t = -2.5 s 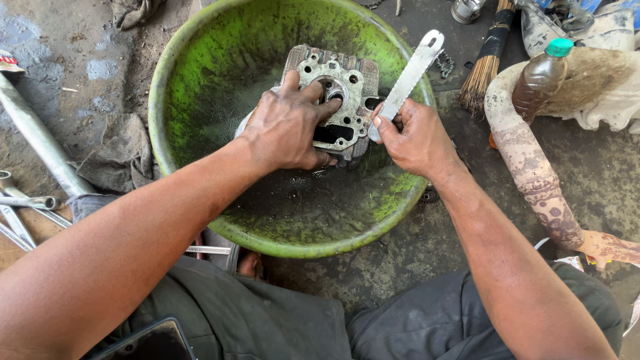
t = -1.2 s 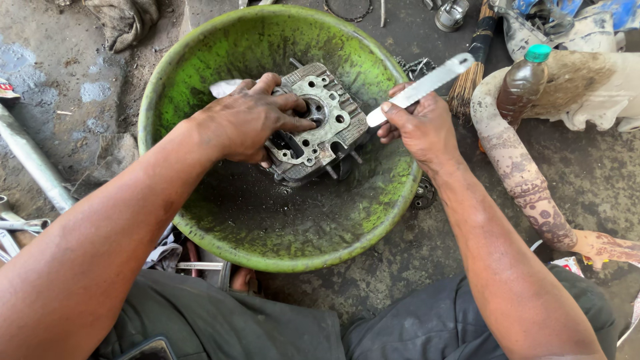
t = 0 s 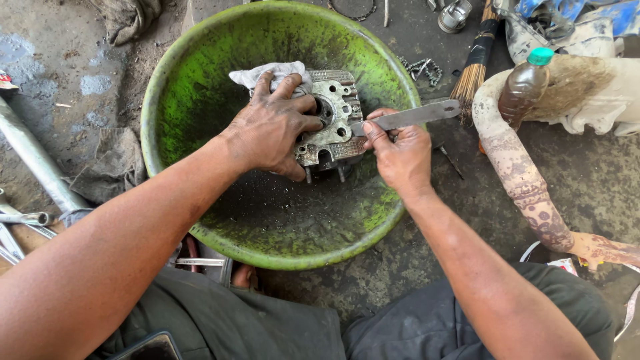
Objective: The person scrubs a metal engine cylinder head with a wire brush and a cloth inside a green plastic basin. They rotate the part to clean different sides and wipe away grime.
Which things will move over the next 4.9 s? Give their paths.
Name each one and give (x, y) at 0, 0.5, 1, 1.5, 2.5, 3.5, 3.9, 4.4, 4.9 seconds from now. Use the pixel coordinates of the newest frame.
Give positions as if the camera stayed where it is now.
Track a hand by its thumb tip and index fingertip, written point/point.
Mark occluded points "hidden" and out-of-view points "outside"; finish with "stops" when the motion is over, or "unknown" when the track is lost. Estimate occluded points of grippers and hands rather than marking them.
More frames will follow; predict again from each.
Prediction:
flat metal scraper blade: (406, 118) (425, 106) (416, 88) (406, 74) (410, 101) (401, 105) (410, 98) (405, 105) (411, 96)
white cloth rag: (268, 76) (269, 75) (269, 76) (271, 62) (271, 71) stops
left hand: (298, 183)/(317, 125) (304, 181)/(321, 123) (297, 177)/(319, 128) (264, 162)/(315, 115) (333, 174)/(311, 116) stops
right hand: (365, 124)/(365, 117) (405, 115)/(402, 112) (381, 108)/(382, 103) (373, 103)/(372, 104) (378, 117)/(372, 111) (367, 113)/(361, 107) (374, 117)/(369, 111) (360, 110)/(360, 102) (372, 114)/(370, 106)

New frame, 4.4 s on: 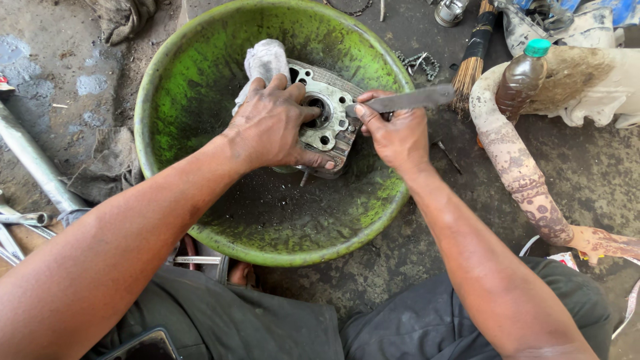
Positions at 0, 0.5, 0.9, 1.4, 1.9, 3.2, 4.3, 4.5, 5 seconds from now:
flat metal scraper blade: (400, 102) (406, 93) (408, 96) (443, 82) (402, 90) (406, 91) (412, 87) (413, 80) (425, 79)
left hand: (328, 174)/(313, 113) (328, 173)/(311, 114) (328, 173)/(313, 113) (330, 172)/(311, 115) (313, 182)/(313, 116) (295, 181)/(313, 114) (317, 178)/(311, 116) stops
right hand: (356, 108)/(355, 99) (367, 111)/(365, 103) (363, 102)/(362, 98) (399, 97)/(398, 92) (365, 95)/(362, 90) (372, 111)/(372, 110) (373, 99)/(374, 95) (374, 96)/(377, 95) (385, 88)/(383, 84)

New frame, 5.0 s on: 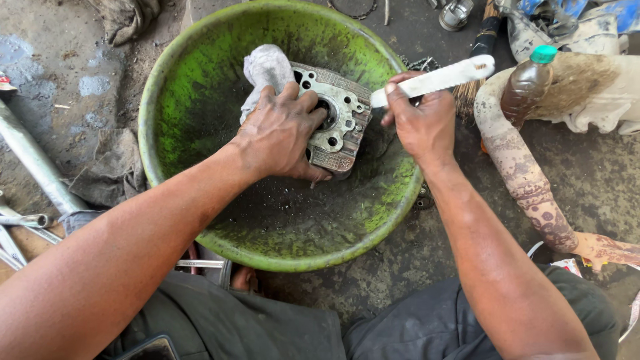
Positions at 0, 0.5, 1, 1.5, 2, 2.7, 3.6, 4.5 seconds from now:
flat metal scraper blade: (432, 82) (418, 93) (422, 94) (424, 89) (421, 86) (411, 101) (409, 119) (394, 124)
right hand: (391, 90)/(388, 86) (376, 101)/(381, 97) (381, 100)/(386, 99) (385, 99)/(390, 98) (380, 95)/(385, 97) (371, 110)/(367, 105) (376, 113)/(371, 107) (392, 128)/(385, 119)

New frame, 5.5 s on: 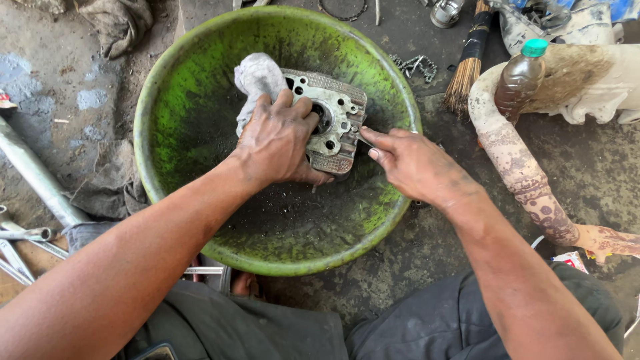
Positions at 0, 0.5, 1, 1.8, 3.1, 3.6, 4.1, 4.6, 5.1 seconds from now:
flat metal scraper blade: (375, 146) (375, 152) (364, 154) (367, 149) (382, 153) (364, 145) (360, 152) (356, 143) (378, 148)
right hand: (374, 151)/(362, 131) (368, 156)/(371, 155) (361, 156)/(363, 152) (361, 153)/(363, 145) (357, 148)/(364, 131) (356, 151)/(361, 135) (361, 159)/(358, 151) (356, 158)/(356, 153) (368, 159)/(370, 148)

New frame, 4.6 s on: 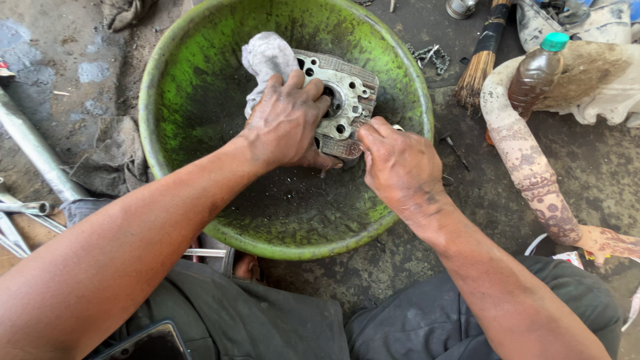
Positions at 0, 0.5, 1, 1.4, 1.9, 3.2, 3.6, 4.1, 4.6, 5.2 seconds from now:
flat metal scraper blade: (365, 132) (387, 139) (376, 128) (354, 132) (366, 131) (374, 120) (393, 125) (437, 119) (378, 128) (367, 127)
right hand: (364, 148)/(365, 143) (376, 149)/(378, 139) (364, 136)/(363, 119) (350, 134)/(350, 132) (365, 129)/(363, 129) (373, 126)/(370, 121) (377, 136)/(377, 124) (412, 118)/(433, 117) (386, 138)/(386, 128) (379, 132)/(365, 126)

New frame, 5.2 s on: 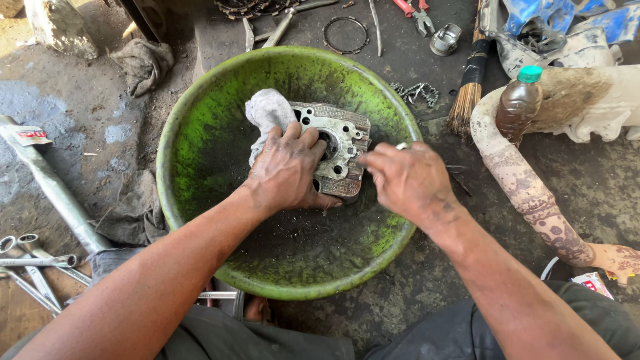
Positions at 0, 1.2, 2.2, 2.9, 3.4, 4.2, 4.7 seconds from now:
metal engine cylinder head: (324, 149) (323, 150) (322, 149) (314, 146) (304, 149) stops
flat metal scraper blade: (365, 162) (380, 161) (351, 174) (374, 150) (375, 166) (375, 164) (351, 162)
white cloth rag: (269, 114) (268, 115) (266, 113) (276, 110) (282, 103) (283, 103) (277, 104)
left hand: (334, 209)/(315, 150) (333, 209)/(315, 152) (333, 209)/(313, 151) (336, 214)/(305, 150) (316, 211)/(299, 153) (320, 209)/(300, 156) (335, 200)/(305, 154)
right hand: (377, 166)/(363, 161) (373, 164)/(373, 158) (349, 178)/(343, 169) (376, 155)/(370, 143) (360, 165)/(364, 157) (365, 169)/(366, 165) (350, 162)/(346, 153)

